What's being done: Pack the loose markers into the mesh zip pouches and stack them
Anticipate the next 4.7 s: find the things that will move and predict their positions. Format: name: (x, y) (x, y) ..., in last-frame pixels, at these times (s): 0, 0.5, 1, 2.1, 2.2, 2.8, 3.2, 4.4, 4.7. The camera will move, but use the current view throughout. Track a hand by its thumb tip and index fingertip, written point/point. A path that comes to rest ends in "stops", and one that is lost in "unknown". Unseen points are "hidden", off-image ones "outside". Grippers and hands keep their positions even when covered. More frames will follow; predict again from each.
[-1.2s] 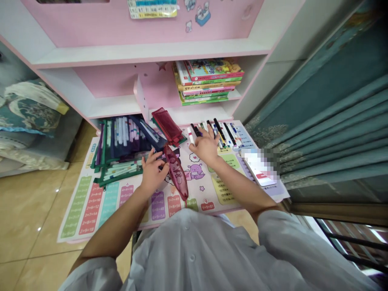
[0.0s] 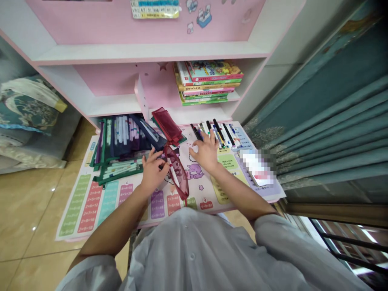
thick black marker: (198, 133) (197, 134) (188, 161) (174, 174) stops
slim black marker: (193, 130) (193, 130) (193, 130) (193, 130) (193, 130) (193, 136) (179, 165) (176, 172) (176, 172)
right hand: (191, 149)/(193, 147) (199, 141)/(202, 138) (186, 160)/(189, 164) (195, 140)/(197, 138) (196, 140)/(199, 137) (195, 143)/(195, 144) (185, 176)/(188, 180) (204, 140)/(205, 136) (205, 139)/(204, 138)

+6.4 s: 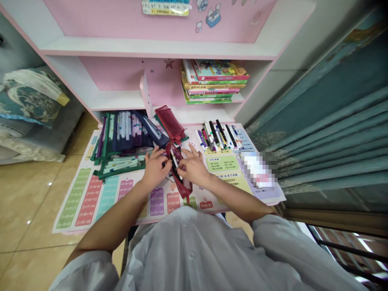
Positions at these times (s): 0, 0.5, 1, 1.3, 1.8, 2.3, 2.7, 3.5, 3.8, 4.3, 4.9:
white marker with blue cap: (199, 139) (199, 139) (199, 137) (192, 142) (178, 162) (178, 166) stops
purple marker: (202, 138) (202, 138) (202, 138) (202, 138) (202, 138) (202, 138) (202, 138) (185, 153) (183, 156) (176, 161) (178, 165)
right hand: (178, 167)/(181, 168) (199, 144)/(203, 141) (201, 145)/(202, 144) (194, 151)/(196, 153) (183, 171)/(185, 173) (186, 155)/(187, 157) (203, 145)/(206, 142) (189, 160)/(193, 162) (188, 165)/(192, 166) (179, 171)/(184, 172) (189, 167)/(181, 165)

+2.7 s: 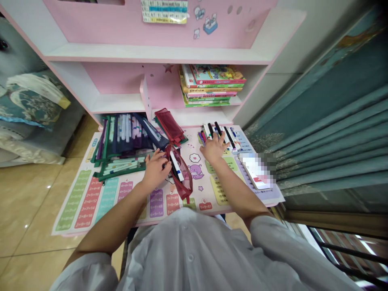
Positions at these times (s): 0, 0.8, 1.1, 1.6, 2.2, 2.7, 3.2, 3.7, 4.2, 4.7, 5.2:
red mesh zip pouch: (181, 174) (180, 173) (181, 173) (180, 173) (179, 175) (175, 182) (177, 163) (177, 159) (184, 158) stops
white marker with blue cap: (176, 167) (176, 167) (176, 167) (176, 167) (176, 167) (177, 181) hidden hidden hidden hidden hidden
purple marker: (202, 137) (184, 154) (182, 158) (175, 162) (177, 166) (178, 175) (179, 161) hidden hidden hidden hidden
right hand: (203, 147)/(205, 144) (189, 162)/(192, 163) (187, 167)/(191, 168) (179, 172)/(183, 173) (188, 168)/(180, 167) (180, 170)/(179, 173) (188, 159)/(186, 162) (181, 162)/(182, 160) (169, 165)/(169, 167) (171, 163)/(170, 167) (173, 163)/(169, 164)

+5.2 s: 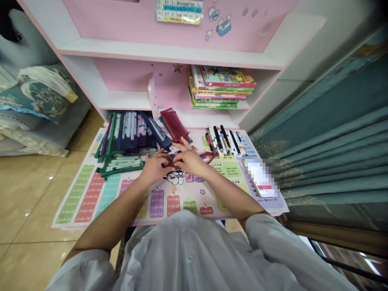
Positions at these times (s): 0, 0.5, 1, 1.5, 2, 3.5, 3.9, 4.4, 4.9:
red mesh zip pouch: (187, 161) (181, 157) (179, 159) (172, 161) (173, 161) (175, 161) stops
left hand: (173, 168)/(169, 171) (161, 161)/(163, 163) (159, 161)/(160, 159) (200, 164)/(200, 162) (203, 162)/(205, 163) (193, 157)/(193, 161) (191, 156)/(191, 161) (189, 157)/(189, 160) (186, 156)/(186, 161)
right hand: (177, 163)/(173, 165) (196, 158)/(196, 149) (200, 158)/(200, 157) (196, 162)/(198, 164) (199, 162)/(202, 164) (200, 161)/(201, 162) stops

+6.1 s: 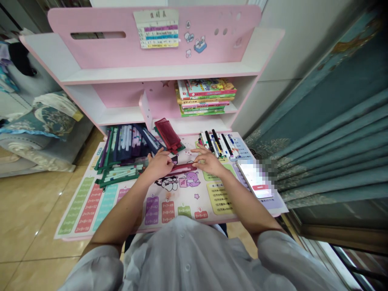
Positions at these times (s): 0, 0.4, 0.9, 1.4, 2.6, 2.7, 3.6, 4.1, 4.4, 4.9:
left hand: (171, 164)/(172, 168) (170, 164)/(170, 169) (167, 165)/(166, 169) (165, 165)/(165, 169) (159, 166)/(159, 170) (159, 166)/(159, 170) (154, 166)/(154, 171) (152, 166)/(152, 171) (150, 166)/(149, 171) (143, 166)/(143, 171)

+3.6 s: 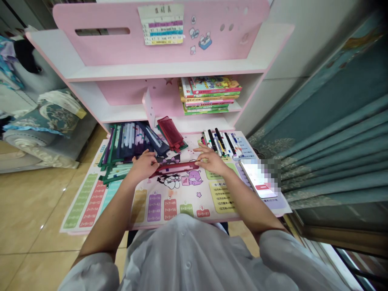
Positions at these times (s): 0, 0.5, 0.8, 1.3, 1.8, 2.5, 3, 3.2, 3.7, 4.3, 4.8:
red mesh zip pouch: (172, 168) (171, 168) (171, 168) (172, 168) (171, 168) (177, 168) (178, 175) (154, 155) (140, 146) (148, 142) (162, 162)
left hand: (157, 164)/(157, 169) (155, 164)/(154, 168) (153, 164)/(152, 169) (146, 164)/(146, 168) (144, 164)/(144, 168) (165, 172)/(165, 169) (167, 174)/(165, 180) (145, 160)/(146, 167) (132, 146)/(135, 149) (143, 144)/(141, 143) (145, 145)/(140, 143)
right hand: (194, 163)/(198, 165) (194, 163)/(198, 165) (194, 163)/(198, 165) (195, 163)/(198, 165) (196, 162)/(198, 164) (196, 161)/(195, 163) (196, 155)/(195, 155) (198, 152)/(197, 152) (197, 154)/(196, 155) (195, 155)/(195, 156) (194, 157)/(194, 158)

